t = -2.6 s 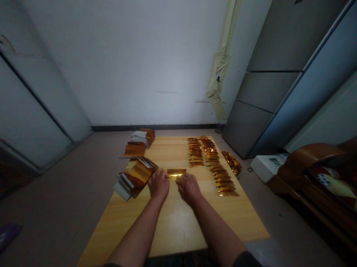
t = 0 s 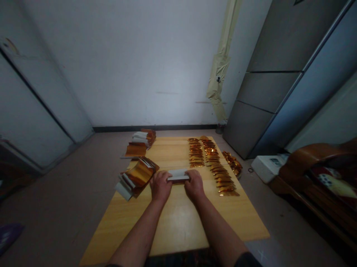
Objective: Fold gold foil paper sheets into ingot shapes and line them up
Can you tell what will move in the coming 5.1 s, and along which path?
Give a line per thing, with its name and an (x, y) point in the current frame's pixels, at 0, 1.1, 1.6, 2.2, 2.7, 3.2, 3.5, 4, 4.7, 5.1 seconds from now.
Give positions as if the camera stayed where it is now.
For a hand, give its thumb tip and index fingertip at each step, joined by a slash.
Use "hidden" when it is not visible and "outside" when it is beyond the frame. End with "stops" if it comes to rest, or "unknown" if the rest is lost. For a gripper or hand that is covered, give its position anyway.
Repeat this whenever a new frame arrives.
left hand: (168, 180)/(172, 177) (166, 183)/(172, 181) (178, 191)/(180, 189) (178, 191)/(178, 187) (176, 191)/(177, 185) (174, 190)/(178, 187) (174, 190)/(178, 187) (173, 189)/(177, 188) (174, 191)/(180, 181) (173, 190)/(180, 183)
right hand: (189, 182)/(184, 174) (187, 185)/(185, 185) (186, 185)/(185, 185) (188, 176)/(185, 165) (185, 177)/(181, 176) (177, 183)/(177, 179) (178, 184)/(178, 181) (179, 184)/(177, 179) (185, 187)/(185, 185) (188, 182)/(186, 183)

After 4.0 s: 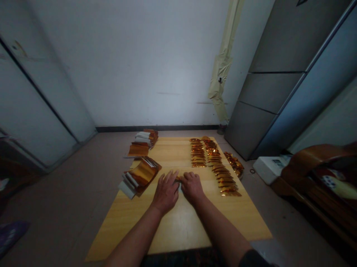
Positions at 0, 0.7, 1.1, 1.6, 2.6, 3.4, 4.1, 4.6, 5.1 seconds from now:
left hand: (176, 189)/(179, 188) (176, 190)/(182, 181) stops
right hand: (181, 183)/(179, 179) (187, 187)/(187, 185) (190, 181)/(188, 183) (188, 188)/(185, 187) (184, 192)/(182, 187) (188, 189)/(183, 188) (184, 185)/(184, 188) (187, 191)/(183, 187) (185, 187)/(183, 189)

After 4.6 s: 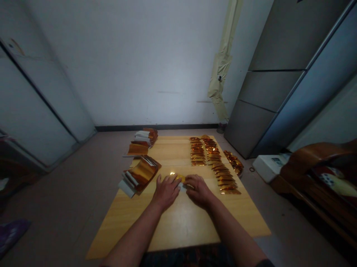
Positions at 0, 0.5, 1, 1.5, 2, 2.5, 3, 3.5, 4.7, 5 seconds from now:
right hand: (187, 189)/(183, 185) (184, 186)/(182, 187) (185, 187)/(182, 185) (183, 182)/(184, 185) (183, 181)/(184, 184) (184, 182)/(184, 182) (189, 182)/(184, 180) (188, 181)/(183, 179) (180, 188)/(180, 189) (180, 188)/(180, 189)

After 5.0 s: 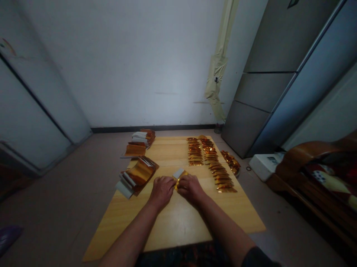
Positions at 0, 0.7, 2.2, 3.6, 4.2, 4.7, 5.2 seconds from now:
right hand: (178, 188)/(178, 189) (177, 189)/(177, 187) (178, 180)/(178, 181) (181, 179)/(180, 181) (181, 182)/(179, 181) (186, 181)/(181, 183) (179, 191)/(176, 196)

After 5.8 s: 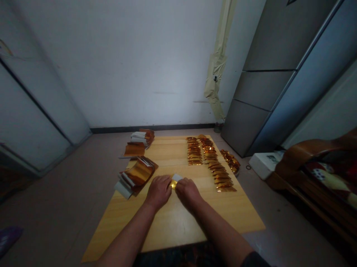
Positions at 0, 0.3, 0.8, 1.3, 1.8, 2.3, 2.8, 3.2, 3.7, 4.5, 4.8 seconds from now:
right hand: (176, 189)/(175, 191) (177, 187)/(176, 188) (176, 185)/(175, 185) (181, 185)/(178, 186) (180, 181)/(178, 183) (180, 181)/(179, 181) (181, 181)/(179, 181) (185, 182)/(180, 179) (182, 182)/(180, 180) (179, 178)/(178, 178) (181, 181)/(178, 180)

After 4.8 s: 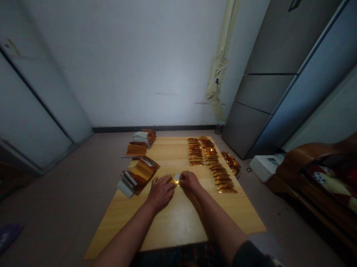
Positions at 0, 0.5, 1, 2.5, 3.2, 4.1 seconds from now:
left hand: (172, 189)/(177, 186) (173, 185)/(176, 184) (170, 187)/(176, 185) (174, 190)/(176, 186) (172, 191)/(178, 177) (175, 188)/(178, 180)
right hand: (182, 182)/(180, 181) (182, 189)/(180, 191) (182, 192)/(180, 191) (178, 188)/(178, 188) (175, 184)/(179, 186) (179, 185)/(179, 186)

